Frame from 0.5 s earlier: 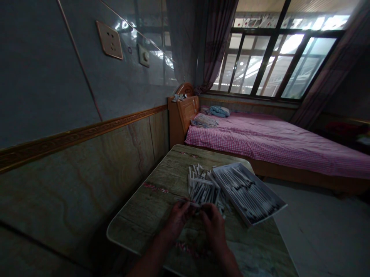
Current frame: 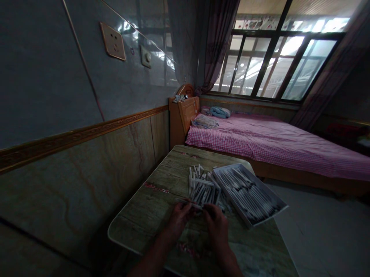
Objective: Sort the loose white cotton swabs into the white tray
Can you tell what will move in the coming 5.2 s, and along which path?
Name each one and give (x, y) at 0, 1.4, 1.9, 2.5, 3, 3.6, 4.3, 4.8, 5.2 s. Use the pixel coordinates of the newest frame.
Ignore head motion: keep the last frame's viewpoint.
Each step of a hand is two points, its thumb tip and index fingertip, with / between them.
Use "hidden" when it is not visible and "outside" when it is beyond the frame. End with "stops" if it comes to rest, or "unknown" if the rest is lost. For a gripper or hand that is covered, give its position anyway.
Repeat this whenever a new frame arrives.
white pen-like stick: (197, 206) (196, 211) (196, 211) (201, 213) (231, 210) (229, 208) (216, 210) stops
left hand: (191, 204)/(190, 202) (195, 208)/(192, 208) (195, 207)/(192, 208) (205, 222)/(201, 217) (222, 218)/(225, 214) (222, 208)/(224, 205) (205, 197)/(202, 197) (206, 197)/(202, 196) (211, 199)/(206, 197)
right hand: (205, 211)/(203, 208) (205, 218)/(199, 219) (204, 212)/(200, 219) (214, 216)/(211, 223) (243, 221)/(237, 225) (239, 222)/(235, 215) (230, 227)/(224, 220) stops

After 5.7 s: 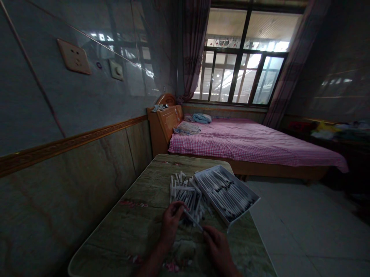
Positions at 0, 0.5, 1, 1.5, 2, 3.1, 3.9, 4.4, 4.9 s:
white pen-like stick: (193, 219) (212, 199) (208, 183) (206, 181) hidden hidden hidden hidden hidden
left hand: (184, 206)/(182, 205) (162, 200)/(162, 199) (167, 200)/(165, 200) (168, 200)/(167, 200) (169, 202)/(168, 202) (173, 206)/(174, 207) (173, 207)/(174, 207) (172, 206)/(173, 206) (171, 205)/(170, 205)
right hand: (204, 231)/(199, 229) (215, 204)/(212, 204) (213, 187)/(211, 191) (210, 187)/(208, 187) (199, 207)/(195, 208) (195, 229)/(192, 222) (209, 226)/(206, 213) (209, 231)/(204, 220) (202, 220)/(198, 212)

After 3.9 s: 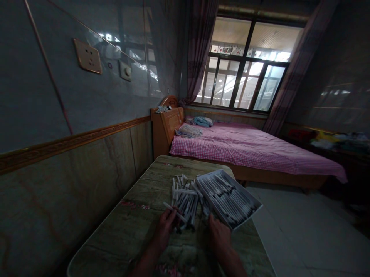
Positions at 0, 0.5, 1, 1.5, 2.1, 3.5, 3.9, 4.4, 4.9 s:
white pen-like stick: hidden hidden hidden hidden hidden hidden (174, 185) (171, 191) (160, 192)
thin dark stick: hidden (207, 214) (201, 216) (191, 225) (191, 225) hidden hidden hidden hidden
left hand: (176, 210)/(177, 210) (175, 209)/(175, 209) (174, 208)/(173, 208) (172, 207)/(170, 207) (177, 208)/(175, 210) (174, 207)/(173, 206) stops
right hand: (212, 232)/(208, 218) (211, 237)/(206, 225) (205, 225)/(200, 217) (197, 236)/(191, 227) (198, 233)/(190, 228) (197, 219)/(193, 214) (203, 220)/(197, 213) (180, 228)/(175, 216) (194, 214)/(192, 208)

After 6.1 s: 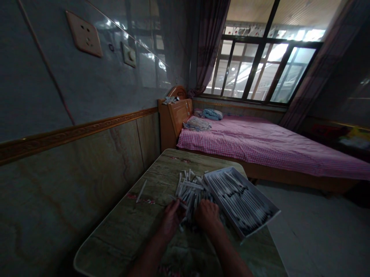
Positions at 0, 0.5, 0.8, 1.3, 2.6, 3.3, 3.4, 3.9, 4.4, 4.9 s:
right hand: (202, 209)/(200, 208) (204, 208)/(203, 211) (204, 210)/(203, 213) (209, 213)/(207, 206) (210, 213)/(207, 213) (207, 208)/(204, 205) (207, 208)/(205, 205) (208, 211)/(204, 209) (207, 214)/(202, 212) (205, 213)/(200, 213)

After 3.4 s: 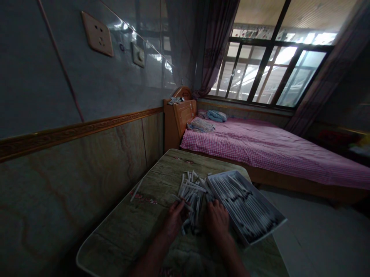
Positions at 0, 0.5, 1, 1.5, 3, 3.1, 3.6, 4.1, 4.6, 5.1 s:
white pen-like stick: (183, 202) (184, 203) (185, 204) (186, 205) (204, 216) (204, 216) (200, 210) (201, 210) (200, 211) (199, 213)
left hand: (187, 202)/(184, 201) (187, 202)/(184, 201) (187, 202)/(185, 202) (188, 204)/(185, 202) (201, 219)/(200, 216) (201, 219)/(200, 216) (193, 208)/(191, 208) (192, 206)/(191, 207) (189, 203)/(190, 206) (188, 204)/(191, 207)
right hand: (210, 212)/(208, 208) (211, 214)/(206, 212) (209, 218)/(204, 215) (208, 217)/(203, 216) (217, 216)/(215, 210) (217, 216)/(216, 209) (214, 216)/(210, 211) (215, 214)/(212, 217) (214, 214)/(211, 221) (213, 218)/(209, 225)

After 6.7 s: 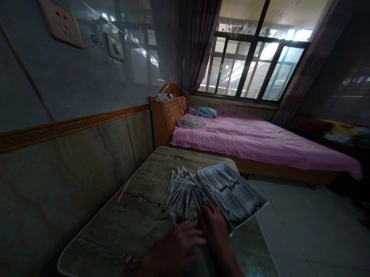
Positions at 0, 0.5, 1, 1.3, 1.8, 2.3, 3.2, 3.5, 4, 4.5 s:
white pen-like stick: hidden hidden hidden (189, 202) (177, 199) (179, 198) (165, 187) (167, 187) stops
thin dark stick: hidden hidden hidden hidden hidden hidden hidden (181, 203) (190, 198) (190, 196)
right hand: (203, 213)/(200, 211) (206, 211)/(204, 206) (205, 212)/(204, 209) (208, 210)/(204, 207) (192, 210)/(189, 205) (194, 209)/(191, 209) (189, 211)/(182, 204) (180, 213)/(175, 210) (193, 206)/(189, 203) (203, 203)/(201, 200)

